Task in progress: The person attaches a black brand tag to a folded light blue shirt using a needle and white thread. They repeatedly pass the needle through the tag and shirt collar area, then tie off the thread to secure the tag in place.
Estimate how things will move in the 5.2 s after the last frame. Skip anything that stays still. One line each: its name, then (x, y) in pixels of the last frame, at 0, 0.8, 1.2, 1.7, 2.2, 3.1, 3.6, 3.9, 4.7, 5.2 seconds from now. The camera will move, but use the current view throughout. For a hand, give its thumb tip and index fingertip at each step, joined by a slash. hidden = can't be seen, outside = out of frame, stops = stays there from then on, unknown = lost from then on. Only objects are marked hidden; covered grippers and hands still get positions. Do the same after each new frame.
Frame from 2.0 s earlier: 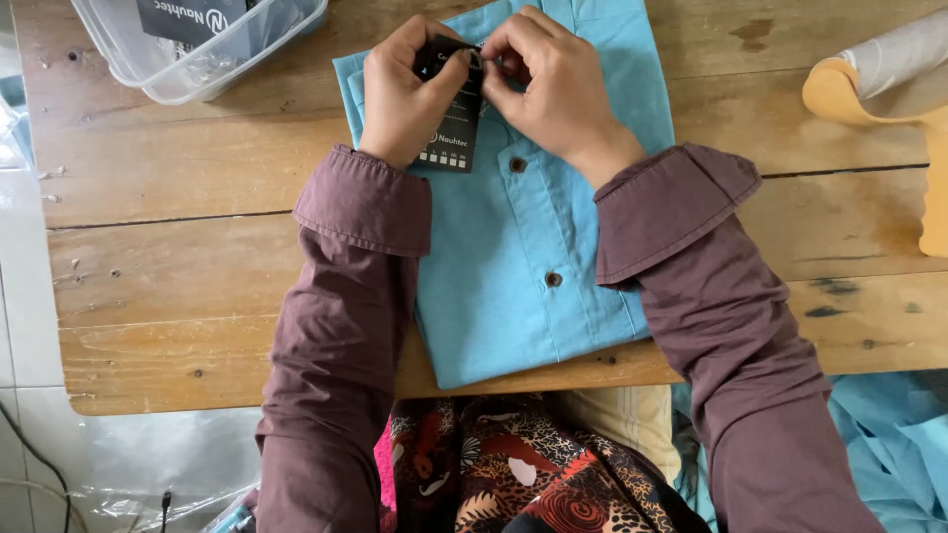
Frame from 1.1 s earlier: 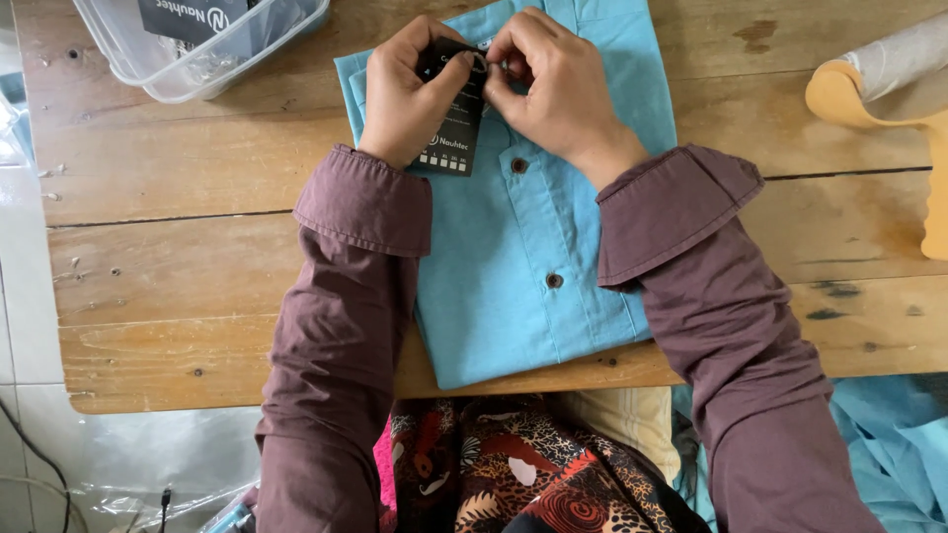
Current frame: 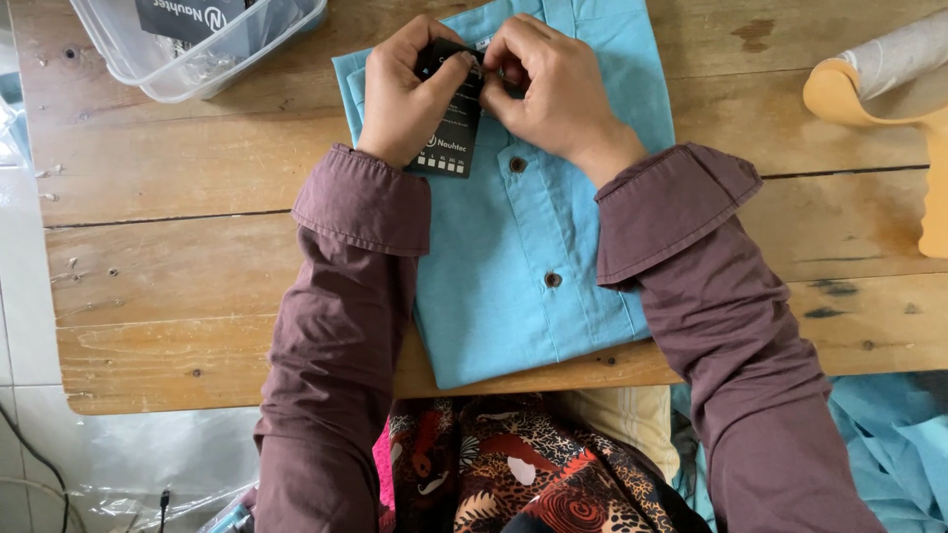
right hand: (493, 79)/(493, 72) (488, 77)/(488, 71) (489, 82)/(490, 70) (490, 80)/(489, 71) (489, 80)/(489, 72) (487, 77)/(511, 86) (491, 64)/(515, 78) (495, 60)/(502, 60) (490, 68)/(491, 62) (488, 67)/(488, 65)

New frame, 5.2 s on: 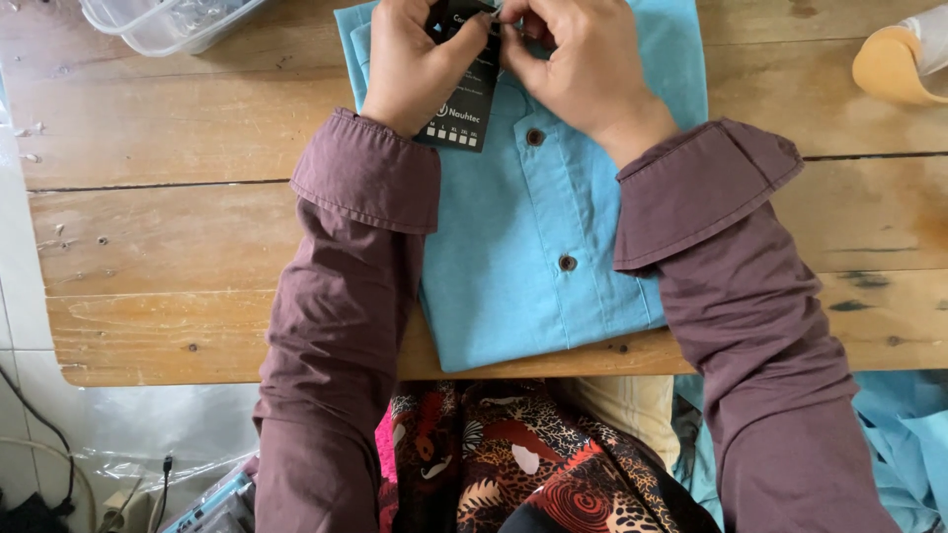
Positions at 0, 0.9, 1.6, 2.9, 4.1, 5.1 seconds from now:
left hand: (481, 10)/outside (473, 20)/(481, 18) (475, 16)/(477, 22) (479, 12)/(484, 20) (479, 11)/(481, 18) (480, 10)/(473, 26)

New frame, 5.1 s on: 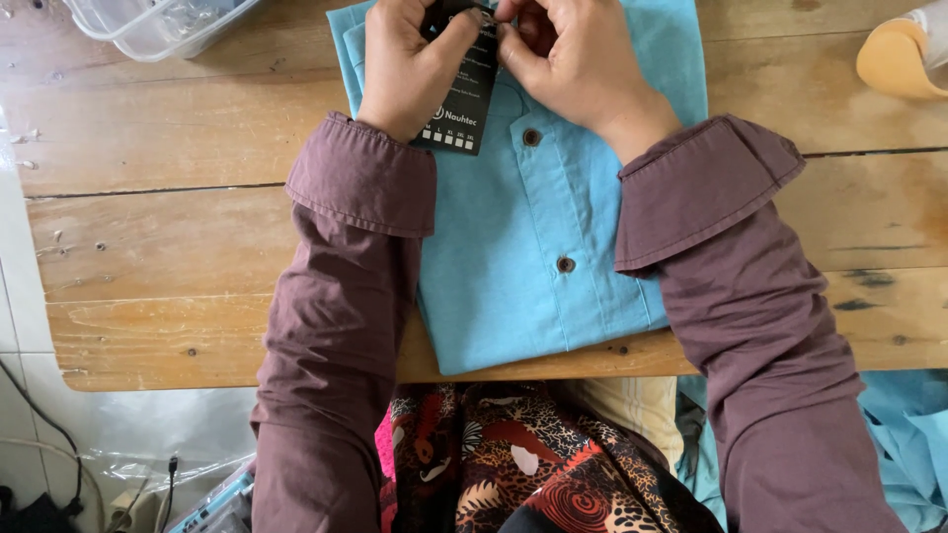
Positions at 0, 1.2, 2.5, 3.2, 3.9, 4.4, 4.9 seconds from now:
left hand: (474, 9)/(467, 25) (472, 10)/(474, 15) (469, 5)/(460, 21) (473, 10)/(483, 8) (473, 6)/(478, 11) (473, 5)/(475, 12) outside/(449, 27)

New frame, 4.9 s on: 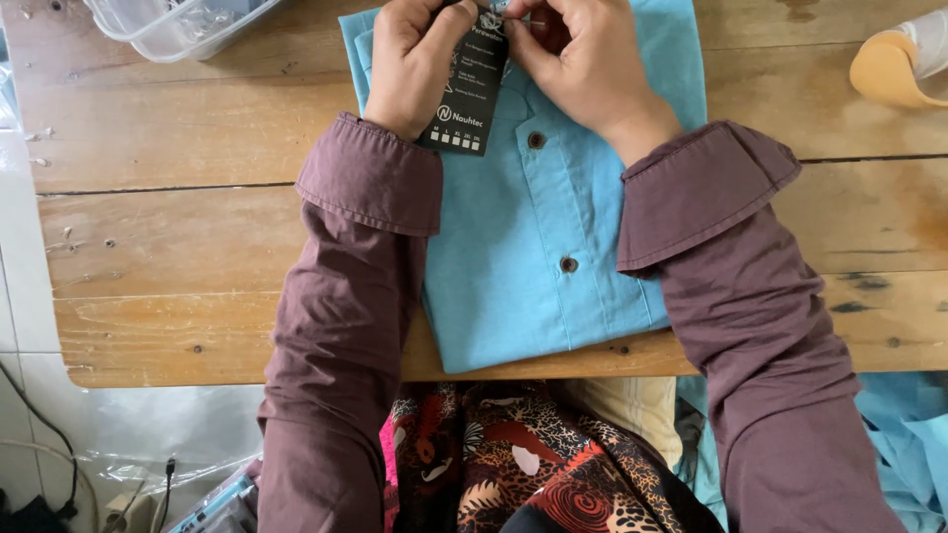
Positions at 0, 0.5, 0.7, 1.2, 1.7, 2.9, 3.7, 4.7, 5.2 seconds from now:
black brand tag: (467, 80) (467, 87) (468, 88) (465, 88) (465, 88) (489, 76) (505, 74) (538, 83) (540, 83)
white thread with needle: (496, 18) (491, 28) (492, 28) (494, 28) (486, 31) (506, 55) (512, 39) (494, 40) (503, 54)
left hand: outside/(457, 32) (478, 17)/(488, 13) (478, 21)/(486, 20) (479, 17)/(486, 20) (467, 21)/(490, 29) (485, 22)/(487, 25) (485, 32)/(484, 36) (478, 42)/(479, 23) (489, 67)/(514, 37)
right hand: (511, 22)/(509, 16) (501, 27)/(501, 24) (500, 29)/(500, 28) (506, 27)/(502, 21) (501, 28)/(505, 39) (504, 25)/(499, 19) (542, 15)/(542, 16) (551, 42)/(578, 44) (551, 43)/(575, 44)

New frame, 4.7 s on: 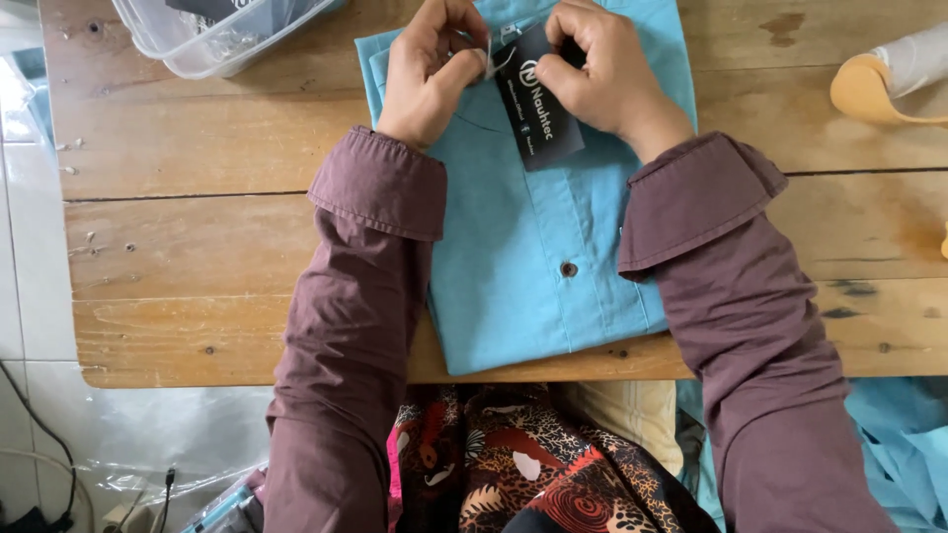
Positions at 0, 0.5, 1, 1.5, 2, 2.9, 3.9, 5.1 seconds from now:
white thread with needle: (493, 58) (502, 70) (514, 85) (519, 85) (518, 80) (519, 72) (511, 63) (509, 63)
left hand: (479, 60)/(480, 42) (489, 83)/(512, 55) (511, 84)/(519, 71) (519, 89)/(517, 74) (522, 81)/(508, 72) (519, 72)/(501, 71) (512, 59)/(494, 66) (500, 61)/(497, 66)
right hand: (546, 61)/(572, 63) (546, 61)/(569, 63) (543, 58)/(569, 63) (532, 59)/(564, 66) (521, 59)/(560, 65) stops

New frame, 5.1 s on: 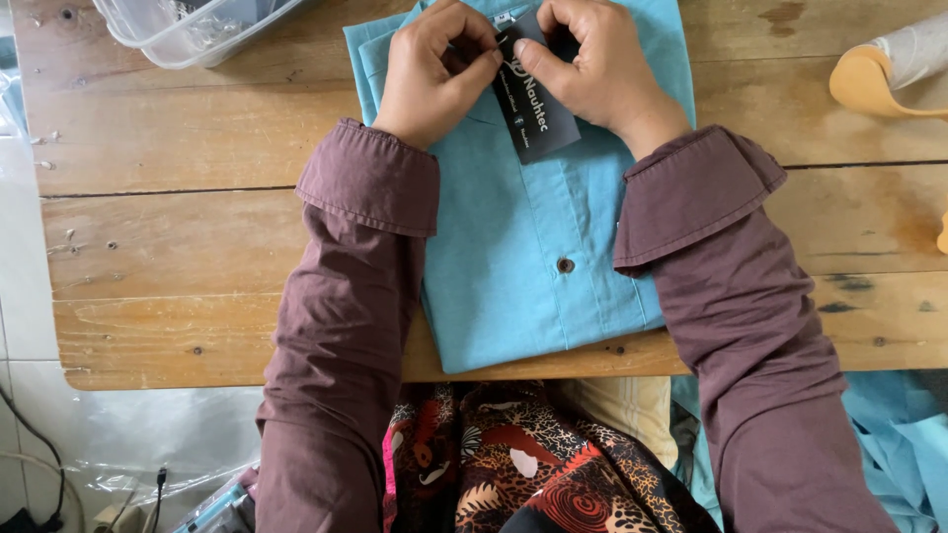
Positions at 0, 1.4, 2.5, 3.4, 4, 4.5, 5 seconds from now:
black brand tag: (532, 90) (514, 84) (467, 87) (489, 95) (481, 103) (592, 129) hidden
white thread with needle: (504, 53) (499, 45) (480, 24) (516, 22) (496, 17) hidden hidden
left hand: (494, 52)/(491, 57) (491, 38)/(491, 39) (495, 27)/(487, 41) (519, 29)/(518, 34) (510, 28)/(514, 32) (622, 51)/(618, 58) (722, 110)/(735, 82)
right hand: (520, 45)/(555, 51) (538, 23)/(534, 43) (515, 43)/(515, 37) outside/(520, 5) (504, 10)/(506, 18) (577, 7)/outside outside

